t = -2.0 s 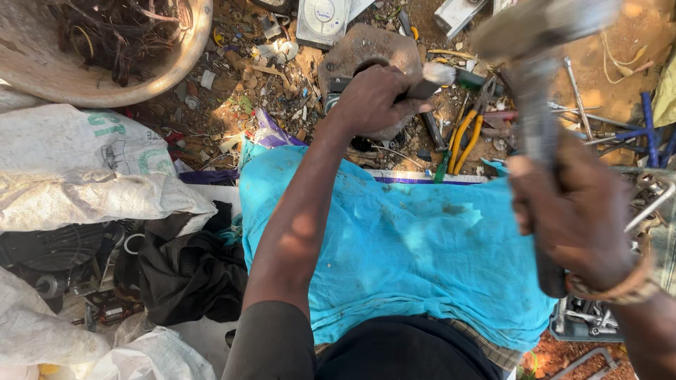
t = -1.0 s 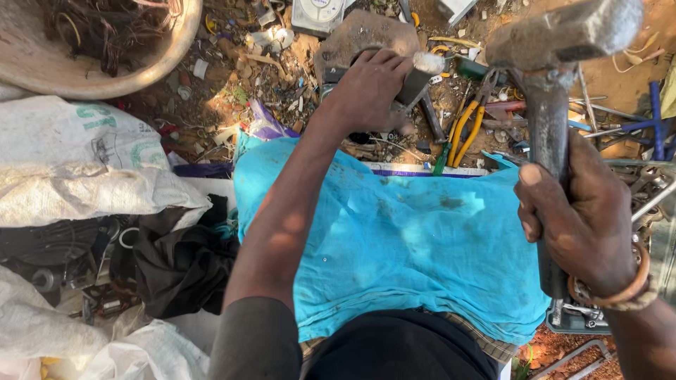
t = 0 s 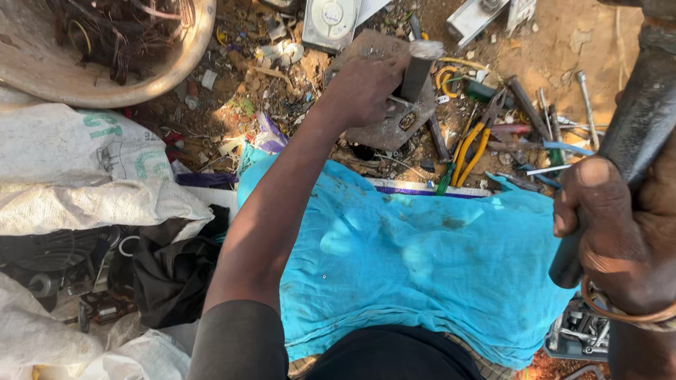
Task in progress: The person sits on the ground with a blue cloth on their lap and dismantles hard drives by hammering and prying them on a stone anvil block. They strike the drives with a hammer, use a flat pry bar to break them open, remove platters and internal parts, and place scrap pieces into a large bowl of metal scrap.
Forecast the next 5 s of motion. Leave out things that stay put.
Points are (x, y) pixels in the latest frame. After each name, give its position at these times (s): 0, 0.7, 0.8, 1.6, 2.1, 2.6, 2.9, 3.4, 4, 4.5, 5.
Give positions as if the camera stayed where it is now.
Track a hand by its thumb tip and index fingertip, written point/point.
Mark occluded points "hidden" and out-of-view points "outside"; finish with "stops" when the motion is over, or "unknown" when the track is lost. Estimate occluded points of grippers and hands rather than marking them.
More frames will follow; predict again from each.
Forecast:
steel hammer with metal handle: (637, 121) (524, 109) (531, 109) (548, 163) (510, 149) (445, 163) (473, 190) (486, 197) (517, 185) (514, 164) (531, 138)
flat steel chisel: (416, 75) (424, 78) (422, 81) (378, 80) (366, 89) (354, 84) (376, 105) (410, 99) (397, 92) (406, 94) (421, 93)
partly opened hard drive: (392, 100) (399, 103) (399, 103) (392, 105) (383, 114) (368, 115) (379, 131) (387, 91) (373, 88) (381, 92) (391, 90)
left hand: (391, 103)/(399, 63) (392, 106)/(411, 63) (392, 107)/(409, 64) (399, 111)/(402, 50) (382, 117)/(385, 65) (372, 117)/(365, 72) (368, 134)/(383, 107) (363, 86)/(371, 75) (365, 103)/(369, 79) (367, 98)/(375, 79) (372, 97)/(384, 77)
right hand: (595, 174)/(621, 129) (511, 138)/(522, 97) (512, 145)/(520, 123) (526, 194)/(524, 190) (478, 165)/(477, 157) (439, 187)/(437, 176) (463, 209)/(460, 187) (475, 218)/(479, 187) (503, 211)/(504, 183) (489, 189)/(502, 155) (497, 162)/(515, 164)

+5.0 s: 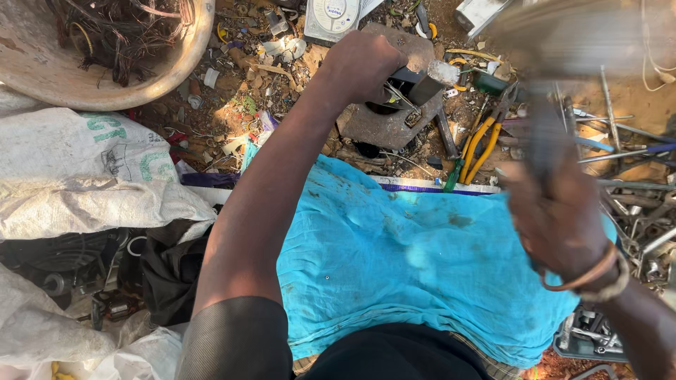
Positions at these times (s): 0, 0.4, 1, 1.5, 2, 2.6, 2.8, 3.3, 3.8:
steel hammer with metal handle: (544, 137) outside (545, 165) (532, 191) (528, 177) (557, 164) (643, 280) outside (606, 155)
flat steel chisel: (429, 87) (416, 84) (442, 106) (457, 120) (450, 118) (454, 108) (458, 109) (459, 112) (468, 111)
partly opened hard drive: (397, 84) (389, 84) (416, 101) (432, 112) (430, 112) (433, 104) (437, 105) stops
left hand: (378, 92)/(390, 71) (380, 99)/(386, 76) (397, 107)/(406, 93) (415, 115)/(429, 104) (428, 93)/(429, 97) (417, 110)/(427, 97) (416, 110)/(425, 97) (412, 113)/(421, 101) (418, 116)/(430, 94)
right hand: (507, 163)/(526, 164) (610, 216)/(597, 215) (526, 197)/(534, 164) (529, 216)/(543, 190) (526, 208)/(543, 180) (536, 198)/(542, 190) (629, 225)/(634, 202) (584, 213)/(595, 175) (574, 190)/(579, 191)

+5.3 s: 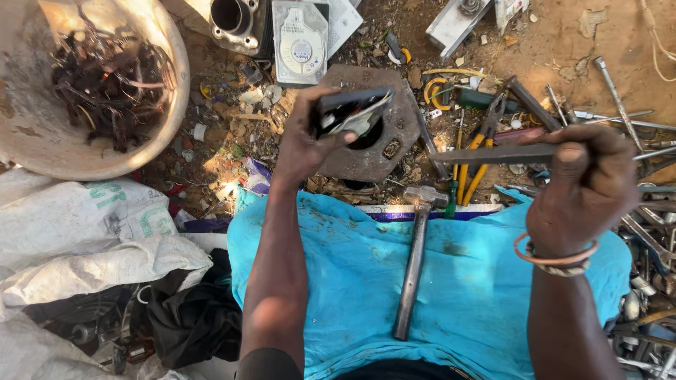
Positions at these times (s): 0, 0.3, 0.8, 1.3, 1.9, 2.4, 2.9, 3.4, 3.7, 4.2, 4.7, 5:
flat steel chisel: (518, 154) (546, 117) (532, 111) (516, 103) (474, 95) (516, 92) (524, 94) (504, 117) (521, 128) (509, 115) (526, 149) (532, 134)
partly opened hard drive: (354, 111) (380, 121) (380, 134) (378, 134) (384, 135) (401, 134) (399, 134) (390, 137) (390, 140) (391, 138) (407, 136) (403, 133)
left hand: (359, 140)/(342, 94) (378, 149)/(370, 101) (374, 151)/(369, 109) (375, 150)/(368, 108) (384, 153)/(379, 108) (403, 150)/(395, 98) (403, 155)/(390, 107) (402, 134)/(387, 117) (395, 138)/(383, 114) (400, 137)/(389, 117) (412, 131)/(398, 113) (411, 133)/(393, 108)
right hand: (572, 143)/(570, 135) (586, 125)/(583, 111) (543, 99)/(552, 86) (516, 104)/(519, 82) (408, 110)/(420, 69) (474, 98)/(494, 67) (456, 85)/(497, 58) (507, 80)/(483, 108) (594, 71)/(545, 95) (438, 80)/(445, 105) (532, 115)/(497, 119) (516, 100)/(504, 115)

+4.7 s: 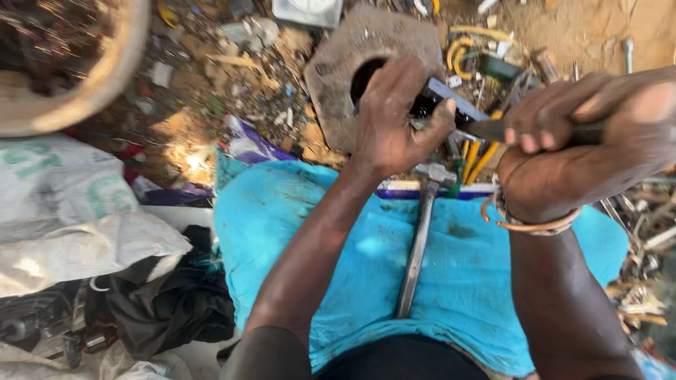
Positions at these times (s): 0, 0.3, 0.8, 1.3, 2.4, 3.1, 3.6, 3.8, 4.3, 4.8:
steel hammer with metal handle: (418, 234) (418, 234) (418, 234) (408, 221) hidden (466, 243) (424, 250) stops
flat steel chisel: (549, 132) (562, 117) (472, 70) (403, 45) (450, 43) (481, 143) (481, 143) (471, 160) (575, 98) (520, 80)
partly opened hard drive: (443, 109) (438, 105) (453, 112) (402, 91) (414, 100) (406, 108) (399, 108) (400, 104) (401, 110) (403, 111)
left hand: (452, 104)/(435, 78) (450, 106)/(429, 72) (493, 139)/(484, 69) (420, 123)/(422, 57) (424, 103)/(471, 38) (409, 108)/(428, 72) (394, 115)/(421, 67) (388, 111)/(421, 65) (400, 110)/(427, 68) (406, 112)/(429, 70)
right hand: (659, 115)/(581, 107) (641, 92)/(597, 105) (596, 123)/(578, 94) (394, 180)/(428, 158) outside (432, 188)/(428, 182) (438, 178)/(431, 172) (439, 180)/(432, 173) (597, 101)/outside (548, 78)/(634, 30)

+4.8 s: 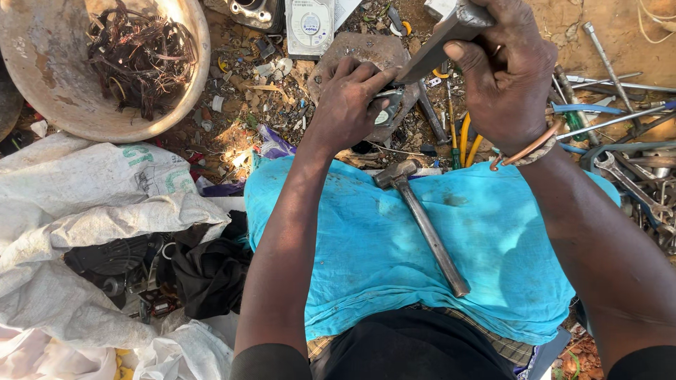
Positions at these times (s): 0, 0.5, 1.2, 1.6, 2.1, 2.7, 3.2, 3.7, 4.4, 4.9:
steel hammer with metal handle: (421, 222) (421, 222) (421, 222) (421, 222) (421, 222) (432, 212) (630, 115) (596, 107) (565, 111) (633, 275)
flat steel chisel: (435, 51) (431, 52) (430, 68) (426, 57) (424, 59) (423, 53) (432, 53) (429, 67) (428, 66) (428, 84)
left hand: (388, 106)/(397, 70) (390, 102)/(402, 71) (390, 113)/(407, 69) (388, 101)/(403, 63) (431, 89)/(414, 78) (429, 91)/(412, 75) (435, 91)/(417, 82) (435, 99)/(417, 87) (434, 95)/(416, 81) (431, 107)/(415, 92)
right hand: (450, 44)/outside (451, 47)/(465, 0) outside/(465, 22) outside/(454, 14) (420, 122)/(431, 117) (400, 191)/(403, 189) (583, 117)/outside (537, 121)/(602, 28) (556, 155)/(598, 65) (610, 172)/(673, 73)

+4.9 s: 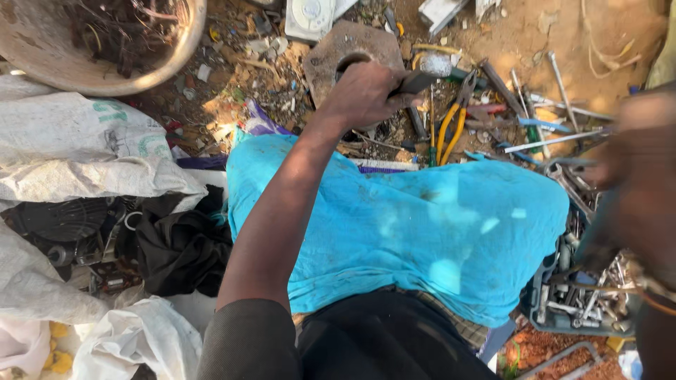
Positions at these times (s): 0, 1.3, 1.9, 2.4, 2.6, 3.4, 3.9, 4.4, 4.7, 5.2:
steel hammer with metal handle: (602, 232) (606, 116) (578, 132) (471, 145) (572, 118) (486, 122) (504, 122) (553, 94) (560, 97) (578, 176)
flat steel chisel: (418, 81) (420, 90) (411, 99) (404, 103) (406, 89) (412, 93) (411, 90) (409, 88) (403, 78) (408, 87)
partly opened hard drive: hidden hidden hidden (378, 113) (378, 102) (389, 95) (389, 90) (388, 88) (385, 79) (393, 85)
left hand: (420, 102)/(405, 87) (419, 112)/(417, 89) (415, 118)/(417, 90) (372, 115)/(376, 93) (382, 105)/(383, 81) (386, 98)/(395, 67) (384, 91)/(387, 71) (382, 94)/(388, 69) (386, 82)/(383, 59) (390, 97)/(387, 73)
right hand: (581, 155)/(634, 77) (537, 164)/(573, 94) (555, 152)/(572, 105) (454, 164)/(474, 115) (533, 146)/(544, 129) (472, 130)/(482, 106) (489, 142)/(514, 93) (529, 121)/(555, 79) (538, 125)/(559, 85) (561, 113)/(588, 62)

